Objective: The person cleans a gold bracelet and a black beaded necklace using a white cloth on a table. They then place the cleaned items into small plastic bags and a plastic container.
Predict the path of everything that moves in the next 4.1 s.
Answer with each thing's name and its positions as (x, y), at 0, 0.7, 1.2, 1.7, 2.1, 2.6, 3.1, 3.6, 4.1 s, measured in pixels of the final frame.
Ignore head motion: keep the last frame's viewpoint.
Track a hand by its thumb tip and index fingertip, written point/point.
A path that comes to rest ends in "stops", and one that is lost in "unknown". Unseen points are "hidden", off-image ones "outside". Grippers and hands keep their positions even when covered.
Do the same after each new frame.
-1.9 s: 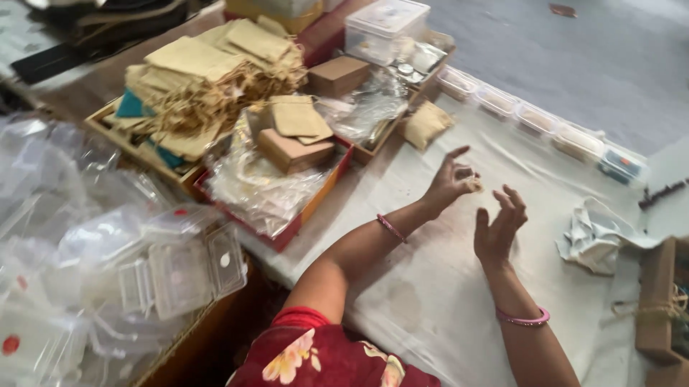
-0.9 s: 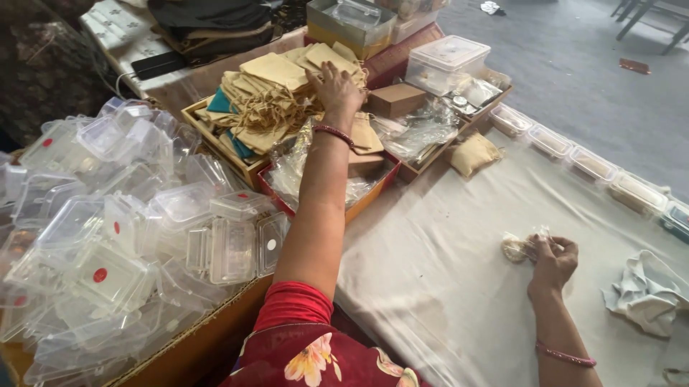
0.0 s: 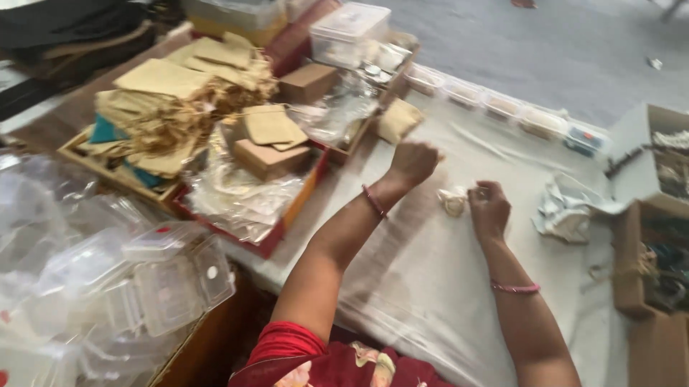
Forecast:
small beige drawstring pouch: (439, 158) (431, 157) (452, 173) (455, 171) (453, 171) (453, 169) (449, 168) (461, 176) (462, 180)
left hand: (440, 154)/(433, 160) (433, 174)/(434, 172) (441, 188)/(449, 177) (439, 183)/(447, 176) (441, 182)/(444, 176) (446, 184)/(447, 175) (450, 189)/(454, 183) (449, 188)/(449, 182) (455, 196)/(454, 190)
right hand: (473, 190)/(480, 182) (463, 194)/(464, 181) (440, 202)/(436, 189) (446, 200)/(441, 188) (450, 197)/(447, 189) (451, 191)/(455, 184) (454, 194)/(453, 182) (454, 200)/(464, 188) (461, 198)/(469, 190)

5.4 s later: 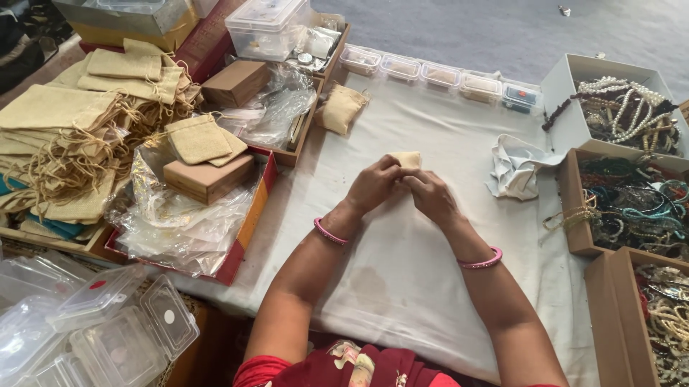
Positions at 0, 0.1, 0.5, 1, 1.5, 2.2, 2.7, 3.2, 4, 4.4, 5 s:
small beige drawstring pouch: (406, 161) (404, 161) (404, 163) (403, 162) (406, 163) (406, 186) (407, 178) (407, 181) (407, 172) stops
left hand: (399, 179)/(398, 171) (405, 182)/(404, 170) (401, 181)/(393, 164) (403, 188)/(399, 180) (405, 180)/(399, 170) (406, 177)/(404, 157) (401, 183)/(405, 172) (401, 179)/(405, 161) (403, 169)/(403, 150) (304, 150)/(297, 160) (110, 332)/(57, 285)
right hand: (407, 183)/(404, 178) (407, 182)/(405, 177) (403, 190)/(398, 180) (408, 194)/(400, 178) (403, 186)/(404, 174) (413, 171)/(405, 171) (407, 190)/(408, 182) (414, 182)/(411, 179) (400, 178)/(407, 163) (408, 172)/(416, 160) (410, 171)/(416, 161)

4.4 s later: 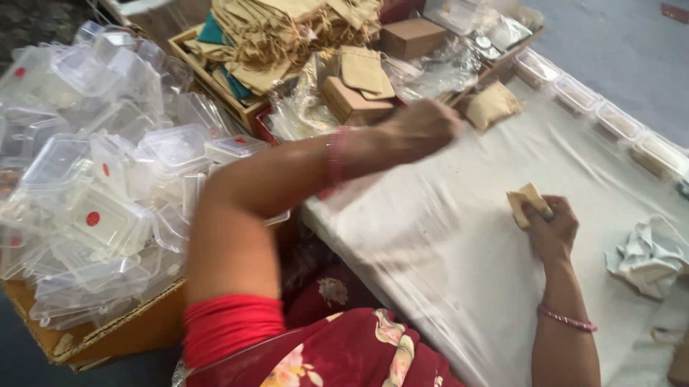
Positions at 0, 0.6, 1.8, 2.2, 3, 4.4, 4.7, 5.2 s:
small beige drawstring pouch: (527, 204) (530, 204) (538, 207) (527, 210) (508, 217) (518, 213) hidden hidden
small clear plastic container with red sticker: (238, 148) (235, 145) (502, 165) (516, 187) (514, 194) (527, 207) (529, 207) (518, 206)
left hand: (448, 126)/(436, 130) (235, 173)/(224, 120) (498, 178)/(486, 142) (500, 200)/(504, 158) (493, 211)/(508, 162) (504, 222)/(500, 209) (503, 219)/(504, 206) (496, 222)/(506, 208)
right hand: (526, 205)/(541, 199) (529, 205)/(541, 200) (541, 221)/(547, 207) (522, 219)/(538, 209) (514, 228)/(523, 216) (506, 224)/(515, 222) (499, 224)/(525, 214) (497, 224)/(519, 205)

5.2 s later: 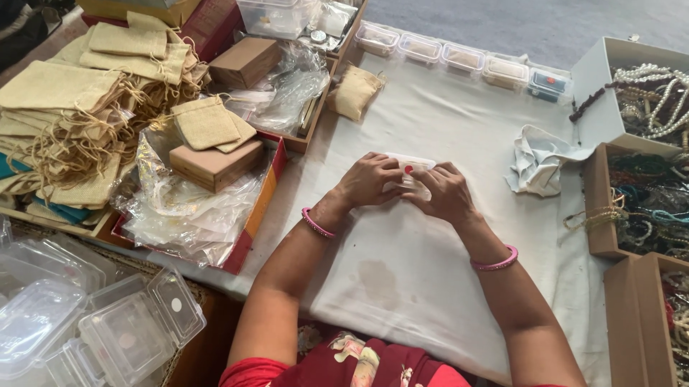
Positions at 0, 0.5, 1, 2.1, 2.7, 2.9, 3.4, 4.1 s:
small clear plastic container with red sticker: (408, 175) (409, 174) (441, 131) (556, 68) (560, 72) stops
left hand: (402, 194)/(402, 177) (405, 195)/(402, 171) (421, 224)/(431, 181) (416, 228)/(425, 184) (417, 230)/(427, 185) (415, 229)/(428, 186) (416, 218)/(424, 178) (416, 219)/(424, 179)
right hand: (402, 196)/(410, 171) (407, 190)/(410, 175) (452, 144)/(447, 135) (564, 70)/(566, 74) (574, 90)/(584, 66) (640, 102)/(669, 90) (678, 188)/outside (641, 189)/(656, 179)

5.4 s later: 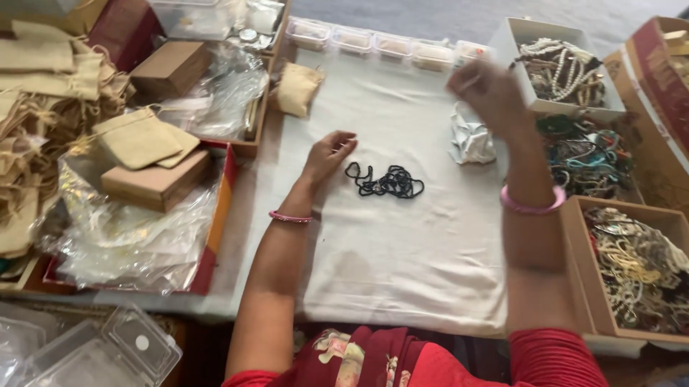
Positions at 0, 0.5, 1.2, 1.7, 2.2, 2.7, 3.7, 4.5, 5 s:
black beaded necklace: (388, 182) (388, 190) (398, 176) (369, 148) (393, 154) (377, 159) (352, 152) (343, 152) (364, 148)
white cleaning cloth: (470, 138) (470, 138) (470, 138) (470, 138) (470, 138) (476, 135) (377, 137) (372, 145) (407, 125)
left hand: (355, 142)/(353, 135) (368, 178)/(366, 172) (400, 153)/(394, 152) (337, 112)/(335, 115) (343, 142)/(342, 127) (329, 149)/(326, 142) (334, 146)/(323, 143) stops
right hand: (450, 87)/(454, 82) (377, 184)/(374, 179) (403, 137)/(404, 133) (405, 160)/(406, 147) (447, 149)/(445, 137) (471, 142)/(475, 141) (397, 159)/(371, 147) (375, 166)/(370, 151) (412, 143)/(406, 130)

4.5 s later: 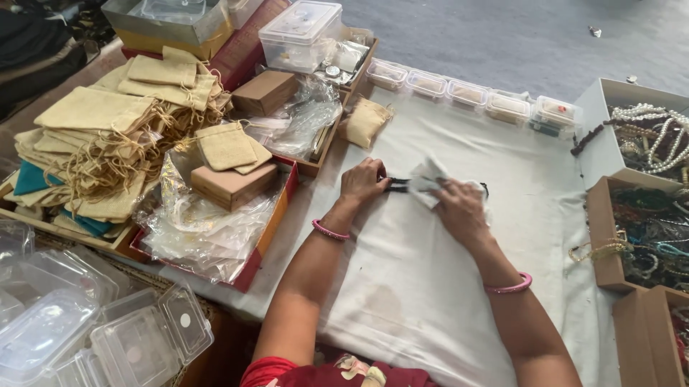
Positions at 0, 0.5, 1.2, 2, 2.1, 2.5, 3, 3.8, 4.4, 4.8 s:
black beaded necklace: (403, 185) (424, 184) (431, 186) (429, 180) (426, 180) (417, 176) (390, 177) (466, 178) (464, 182) (425, 183)
white cleaning cloth: (433, 183) (471, 169) (489, 180) (494, 168) (471, 164) (464, 175) (437, 179) (414, 171) (414, 176) (447, 168)
left hand: (390, 180)/(382, 176) (391, 178)/(382, 174) (388, 181)/(383, 174) (382, 169)/(375, 164) (385, 170)/(375, 165) (387, 173)/(378, 166) (385, 175)/(382, 168) (396, 183)/(389, 167) (404, 186)/(403, 178) (410, 173)/(406, 172)
right hand: (431, 204)/(429, 189) (475, 187)/(470, 173) (481, 177)/(481, 176) (487, 170)/(484, 160) (460, 173)/(456, 157) (452, 183)/(455, 171) (433, 179)/(420, 170) (410, 188)/(412, 168) (410, 196)/(412, 158) (444, 181)/(451, 159)

